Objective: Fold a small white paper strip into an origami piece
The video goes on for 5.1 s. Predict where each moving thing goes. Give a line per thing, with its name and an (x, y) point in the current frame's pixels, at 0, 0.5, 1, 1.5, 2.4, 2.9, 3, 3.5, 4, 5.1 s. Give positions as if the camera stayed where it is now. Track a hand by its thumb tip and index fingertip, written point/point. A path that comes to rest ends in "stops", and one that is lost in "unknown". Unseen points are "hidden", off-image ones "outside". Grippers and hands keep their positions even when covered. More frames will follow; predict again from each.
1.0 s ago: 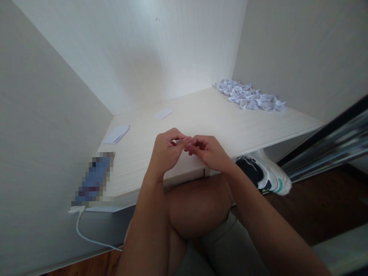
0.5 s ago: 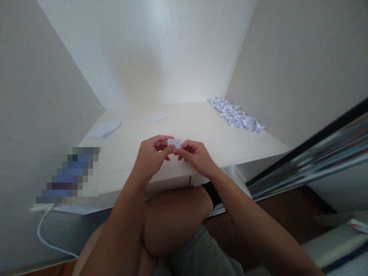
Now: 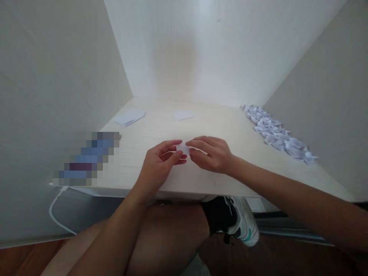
left hand: (186, 151)/(181, 141) (184, 156)/(184, 147) (184, 155)/(184, 147) (186, 151)/(186, 144) (188, 152)/(189, 151) (187, 153)/(187, 152) (187, 152)/(185, 150) (187, 149)/(183, 144) (185, 151)/(188, 145) (188, 152)/(184, 145)
right hand: (189, 153)/(191, 158) (188, 154)/(182, 148) (188, 154)/(186, 147) (188, 151)/(187, 146) (188, 151)/(189, 149) (186, 153)/(188, 151) (186, 153)/(189, 149) (185, 150)/(185, 147) (189, 153)/(188, 149) (187, 151)/(187, 150)

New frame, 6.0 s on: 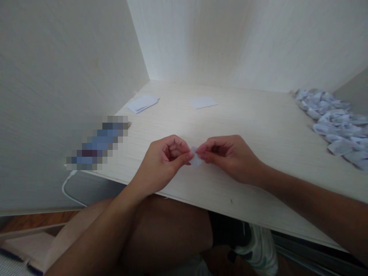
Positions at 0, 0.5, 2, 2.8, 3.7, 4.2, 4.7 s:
small folded white paper piece: (195, 156) (194, 159) (195, 149) (196, 150) (196, 153) (197, 158) (198, 153)
left hand: (203, 160)/(189, 153) (198, 158)/(189, 152) (200, 151)/(197, 148) (199, 148)/(198, 146) (203, 154)/(199, 152) (202, 151)/(199, 158) (201, 150)/(200, 148)
right hand: (197, 157)/(195, 156) (197, 156)/(194, 156) (195, 150)/(197, 148) (198, 151)/(195, 148) (194, 156)/(197, 158) (197, 154)/(201, 163) (197, 151)/(204, 158)

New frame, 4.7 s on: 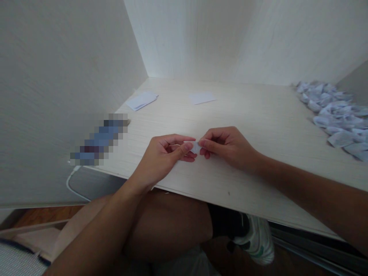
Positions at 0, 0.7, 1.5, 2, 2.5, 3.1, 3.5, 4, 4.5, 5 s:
small folded white paper piece: (195, 146) (195, 141) (197, 133) (198, 134) (198, 135) (196, 143) (193, 142) (192, 147) stops
left hand: (198, 144)/(197, 142) (196, 137)/(194, 136) (198, 130)/(191, 131) (198, 131)/(192, 128) (196, 135)/(193, 130) (195, 141)/(192, 132) (196, 144)/(191, 133) (193, 152)/(192, 136) (194, 149)/(191, 141) (193, 153)/(190, 140)
right hand: (194, 144)/(201, 152) (198, 143)/(196, 139) (200, 136)/(201, 133) (203, 132)/(203, 132) (203, 130)/(203, 132) (201, 139)/(200, 134) (199, 142)/(201, 135) (198, 147)/(198, 139) (196, 153)/(196, 143) (194, 148)/(195, 142)

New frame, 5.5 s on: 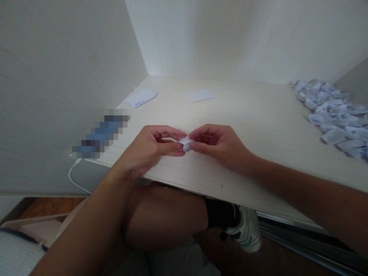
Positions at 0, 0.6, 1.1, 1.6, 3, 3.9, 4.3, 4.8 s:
small folded white paper piece: (186, 143) (187, 145) (189, 143) (192, 143) (196, 134) (192, 124) (190, 132) (190, 139)
left hand: (188, 148)/(186, 136) (190, 145)/(189, 137) (192, 143)/(191, 137) (199, 143)/(192, 137) (200, 127)/(193, 128) (197, 125)/(185, 117) (191, 138)/(189, 127) (188, 143)/(185, 143)
right hand: (188, 147)/(190, 139) (186, 148)/(190, 139) (188, 144)/(190, 138) (191, 141)/(195, 137) (200, 132)/(197, 131) (197, 135)/(194, 132) (194, 135)/(197, 135) (193, 138)/(194, 139)

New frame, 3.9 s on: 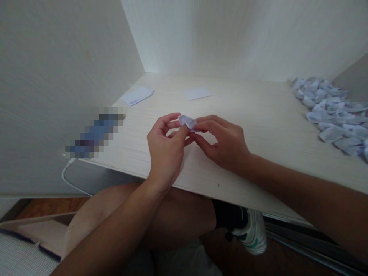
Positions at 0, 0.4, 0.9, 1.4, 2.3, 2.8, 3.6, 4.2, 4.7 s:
small folded white paper piece: (187, 122) (186, 130) (186, 137) (189, 134) (184, 147) (187, 143) (183, 146) (186, 142) (186, 140)
left hand: (193, 123)/(181, 115) (187, 137)/(185, 125) (184, 142)/(181, 142) (184, 138)/(185, 140) (181, 150)/(175, 154) (188, 141)/(177, 147) (182, 152)/(180, 151) (187, 145)/(190, 147) (185, 139)/(186, 142)
right hand: (193, 133)/(190, 130) (190, 133)/(193, 133) (189, 137)/(190, 137) (187, 133)/(191, 134) (186, 144)/(195, 150) (192, 147)/(197, 149) (185, 152)/(190, 151) (190, 144)/(188, 150) (191, 141)/(189, 145)

